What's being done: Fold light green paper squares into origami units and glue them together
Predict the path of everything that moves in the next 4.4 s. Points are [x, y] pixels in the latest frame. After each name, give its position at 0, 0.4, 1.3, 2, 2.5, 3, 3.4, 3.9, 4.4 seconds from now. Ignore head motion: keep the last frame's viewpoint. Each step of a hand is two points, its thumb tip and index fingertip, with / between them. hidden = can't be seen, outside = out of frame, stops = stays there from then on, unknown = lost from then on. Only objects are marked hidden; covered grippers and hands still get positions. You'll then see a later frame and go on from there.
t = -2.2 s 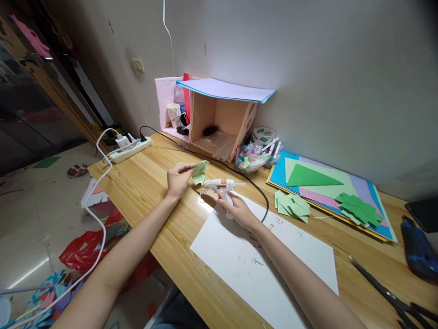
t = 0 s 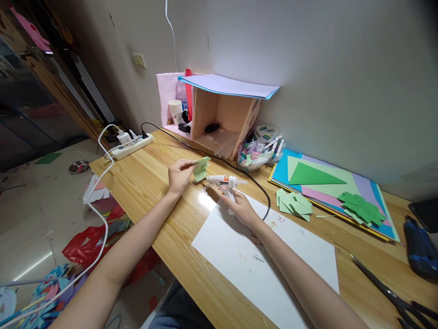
light green folded origami piece: [201, 169] [197, 167] [222, 191] [219, 185] [221, 187] stops
white hot glue gun: [227, 184] [228, 182] [227, 169] stops
left hand: [197, 165]/[197, 162] [194, 163]/[193, 161] [216, 191]/[219, 187] [215, 188]/[216, 188] [218, 192]/[219, 191] [219, 196]/[221, 193] stops
right hand: [223, 195]/[218, 194] [225, 194]/[221, 193] [228, 181]/[223, 180] [229, 189]/[225, 192] [227, 191]/[227, 199] [225, 192]/[227, 200] [223, 195]/[221, 197] [222, 197]/[220, 197] [222, 197]/[222, 201]

